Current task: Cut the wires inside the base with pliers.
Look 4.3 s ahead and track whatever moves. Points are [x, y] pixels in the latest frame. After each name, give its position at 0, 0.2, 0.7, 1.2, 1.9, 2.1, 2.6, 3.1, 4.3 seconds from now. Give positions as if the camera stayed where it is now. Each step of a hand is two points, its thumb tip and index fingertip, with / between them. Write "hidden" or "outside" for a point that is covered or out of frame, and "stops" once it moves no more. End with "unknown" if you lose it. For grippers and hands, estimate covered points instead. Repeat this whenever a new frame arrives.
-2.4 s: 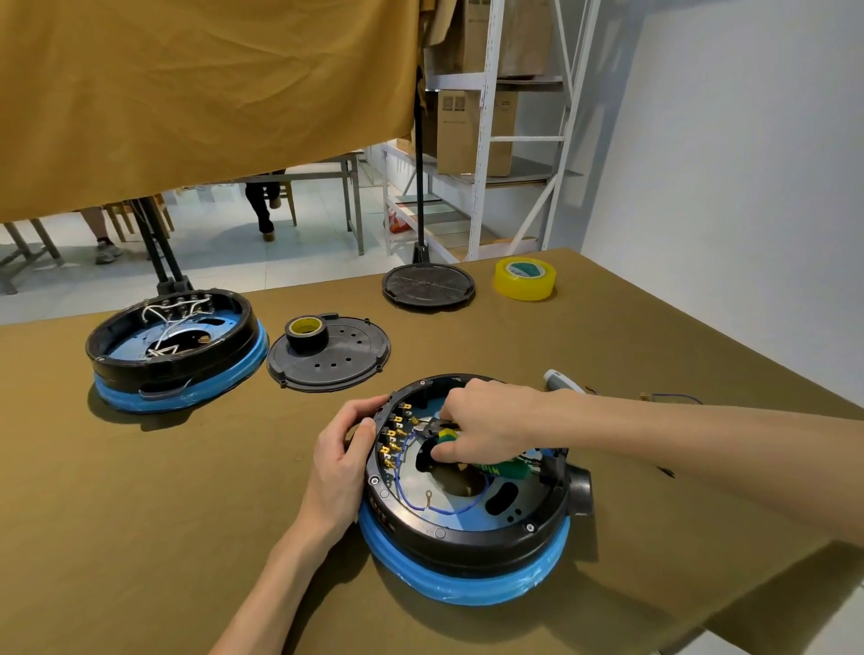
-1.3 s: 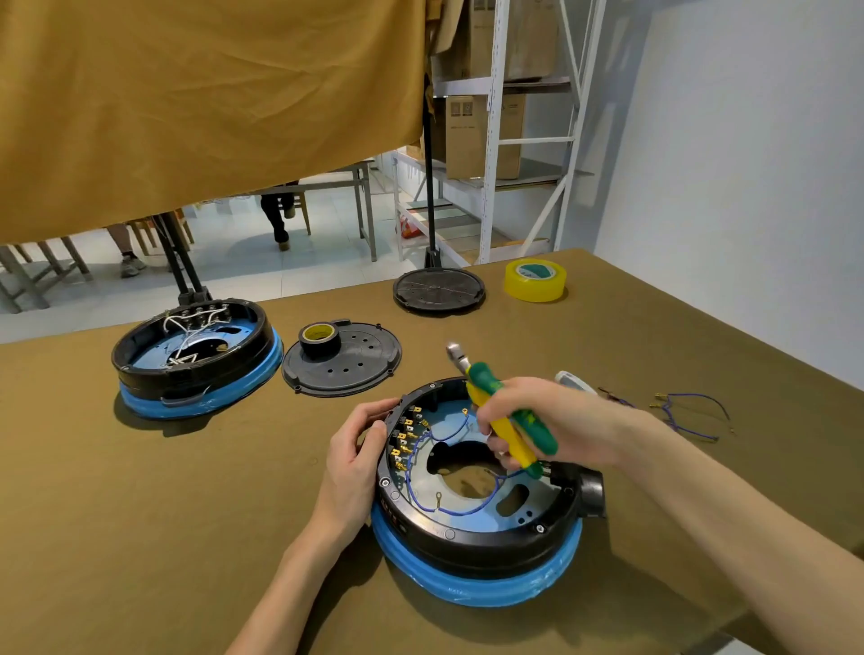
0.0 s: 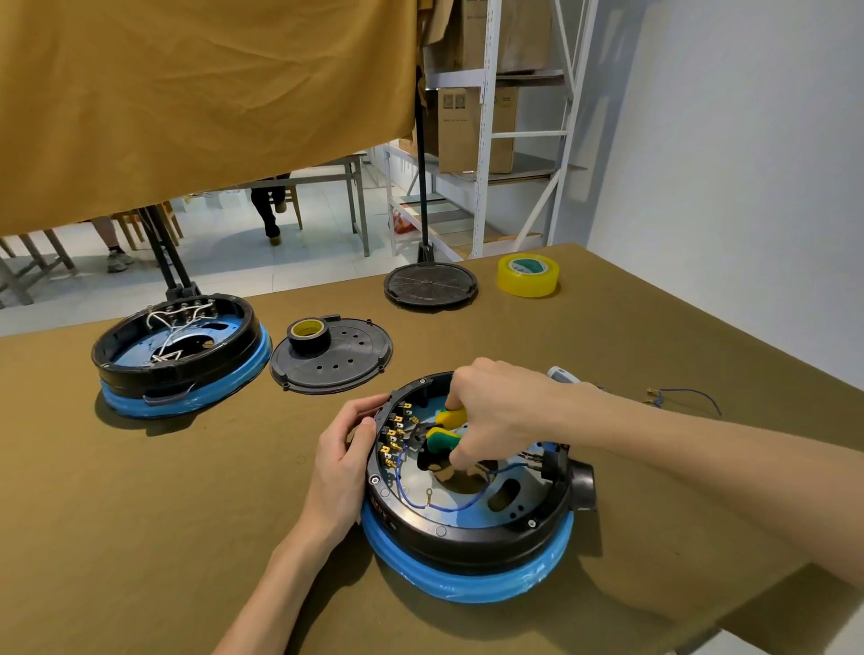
yellow and green pliers: [444, 431] [444, 432] [444, 432] [450, 441] [451, 439] [450, 444] stops
right hand: [448, 455]/[463, 417] [454, 457]/[461, 418] [450, 452]/[474, 434] [450, 469]/[465, 433] [449, 460]/[473, 445] [451, 474]/[470, 444] [450, 462]/[478, 447] [456, 469]/[465, 430] [446, 473]/[481, 446]

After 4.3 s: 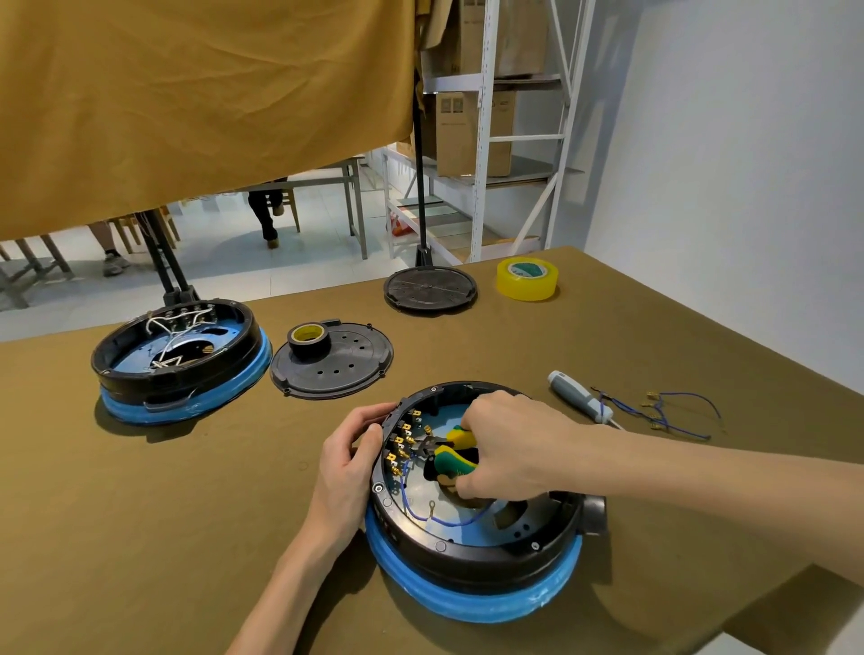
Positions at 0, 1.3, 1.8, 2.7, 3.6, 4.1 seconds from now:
yellow and green pliers: [452, 452] [468, 443] [451, 454] [437, 451] [447, 459] [449, 468]
right hand: [450, 479]/[485, 452] [463, 471]/[496, 440] [450, 483]/[489, 451] [441, 477]/[465, 431] [450, 486]/[487, 468] [444, 503]/[484, 476]

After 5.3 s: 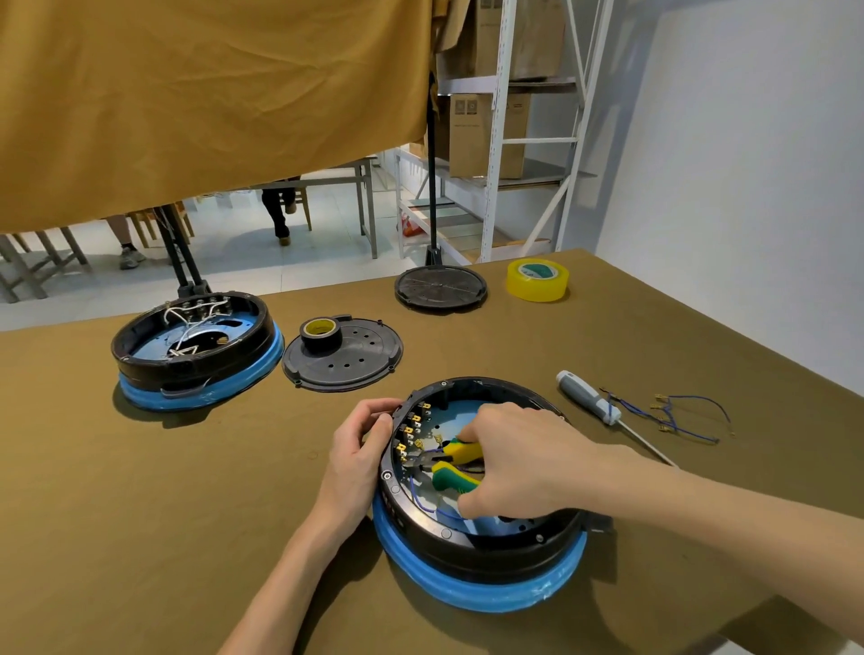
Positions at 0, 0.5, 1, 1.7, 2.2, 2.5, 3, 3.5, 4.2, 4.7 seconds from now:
yellow and green pliers: [455, 466] [445, 466] [440, 468] [446, 467] [450, 471] [451, 466] [451, 468] [450, 472] [455, 467] [501, 406]
blue wires with brass connectors: [436, 509] [436, 509] [436, 509] [436, 509] [436, 509] [436, 509] [436, 509] [436, 509] [436, 509] [467, 464]
right hand: [455, 501]/[495, 464] [441, 500]/[480, 459] [439, 494]/[469, 458] [446, 495]/[487, 456] [450, 500]/[488, 463] [451, 501]/[492, 461] [450, 504]/[487, 470] [451, 505]/[483, 467] [457, 501]/[478, 455] [491, 440]/[500, 409]

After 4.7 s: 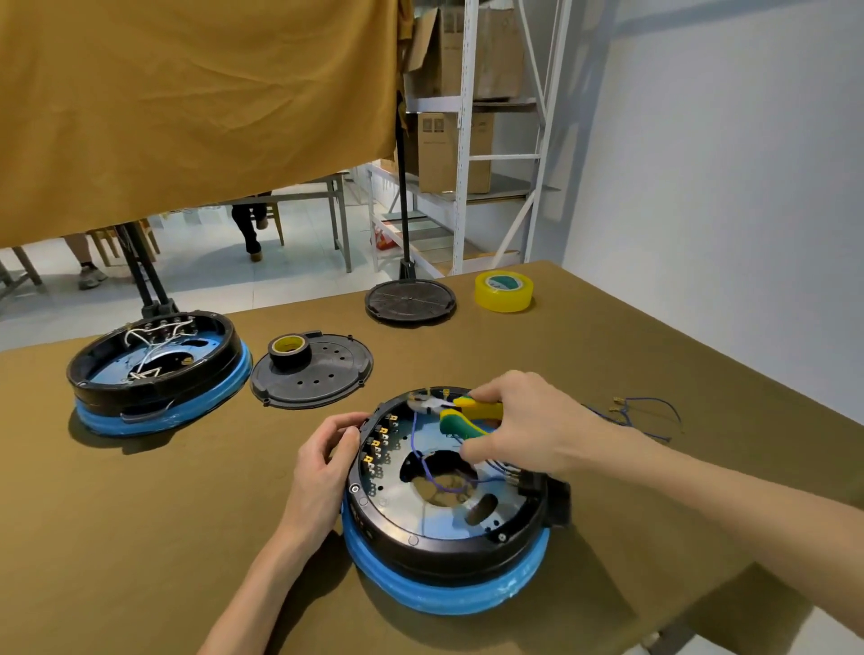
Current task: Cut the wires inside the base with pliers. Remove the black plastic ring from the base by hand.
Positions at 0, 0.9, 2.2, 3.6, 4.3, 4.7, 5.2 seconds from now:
yellow and green pliers: [462, 415] [593, 415] [629, 435] stops
blue wires with brass connectors: [429, 473] [436, 472] hidden [404, 389] [472, 394] [574, 370] [598, 376]
left hand: [354, 429]/[369, 416] [354, 426]/[371, 418] [503, 456]/[496, 455] [355, 290]/[367, 295] [456, 351]/[468, 352] [454, 406]/[469, 394] [467, 425]/[482, 421]
right hand: [455, 449]/[466, 418] [543, 427]/[566, 387] [493, 404]/[477, 387] [446, 368]/[429, 362] [489, 384]/[473, 372] [582, 352]/[581, 345] [502, 370]/[490, 369]

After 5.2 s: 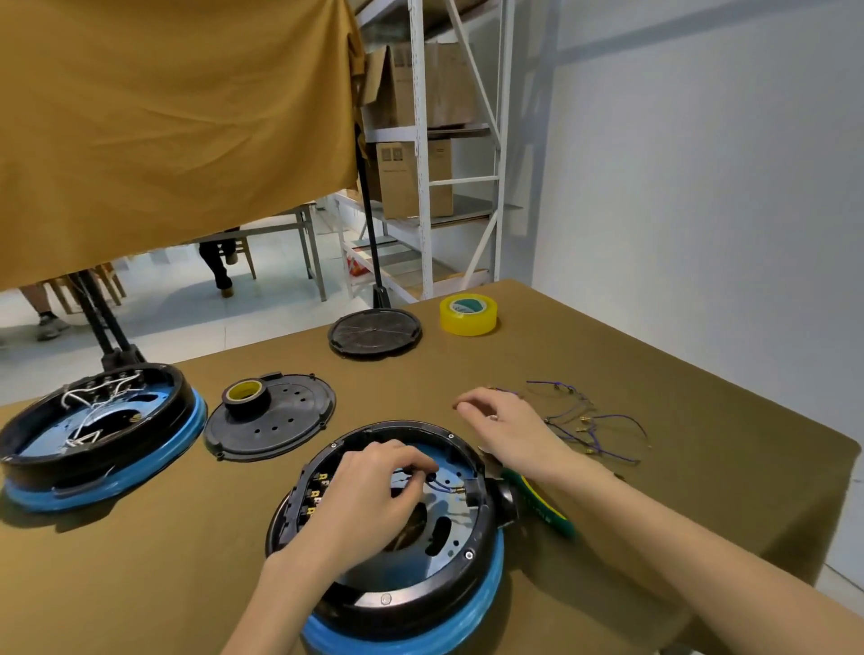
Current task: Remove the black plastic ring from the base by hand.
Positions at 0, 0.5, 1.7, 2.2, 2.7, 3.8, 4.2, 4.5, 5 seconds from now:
round black and blue base with brass terminals: [389, 537] [372, 554] [344, 543] [343, 543] [343, 543] [348, 548] stops
gray-handled screwdriver: [529, 438] [529, 438] [498, 414] [457, 509] stops
left hand: [424, 467]/[441, 461] [435, 493]/[431, 491] [399, 486]/[393, 493] [400, 487]/[396, 493] [399, 488]/[395, 494] [417, 488]/[413, 488] stops
right hand: [460, 403]/[449, 403] [428, 425]/[417, 447] [499, 430]/[512, 412] [486, 429]/[486, 445] [454, 430]/[458, 449] [414, 430]/[396, 448] [407, 426]/[389, 438] stops

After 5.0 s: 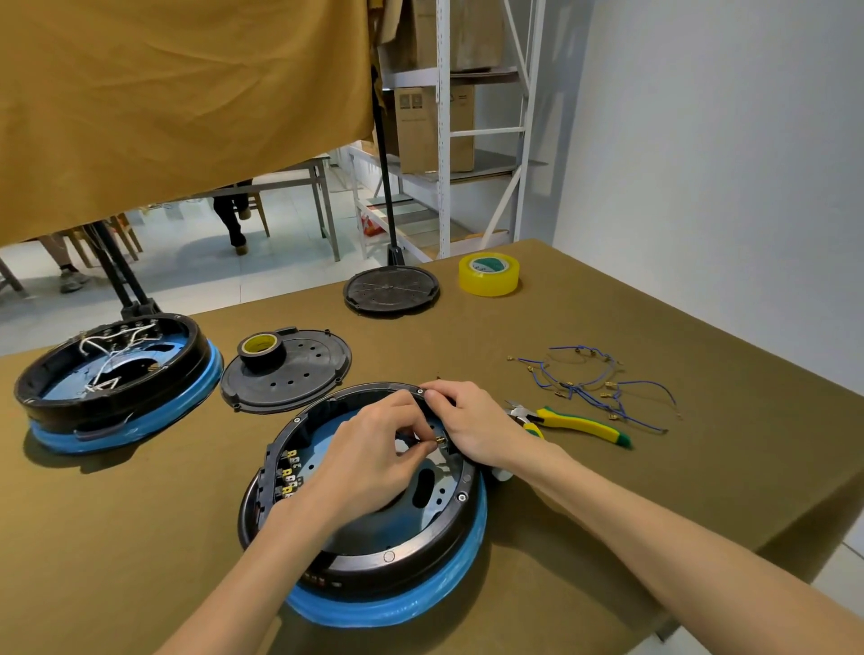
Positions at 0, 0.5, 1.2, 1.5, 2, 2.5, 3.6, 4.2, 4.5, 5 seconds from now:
left hand: [433, 441]/[431, 445] [435, 442]/[435, 443] [432, 441]/[430, 444] [432, 442]/[429, 445] [429, 441]/[426, 445] [400, 376]/[404, 379] [436, 437]/[443, 439] [435, 434]/[441, 433] stops
right hand: [428, 387]/[410, 397] [428, 386]/[408, 397] [427, 388]/[409, 397] [427, 387]/[409, 401] [428, 387]/[410, 400] [429, 372]/[412, 366] [483, 356]/[478, 364] [429, 381]/[443, 418] stops

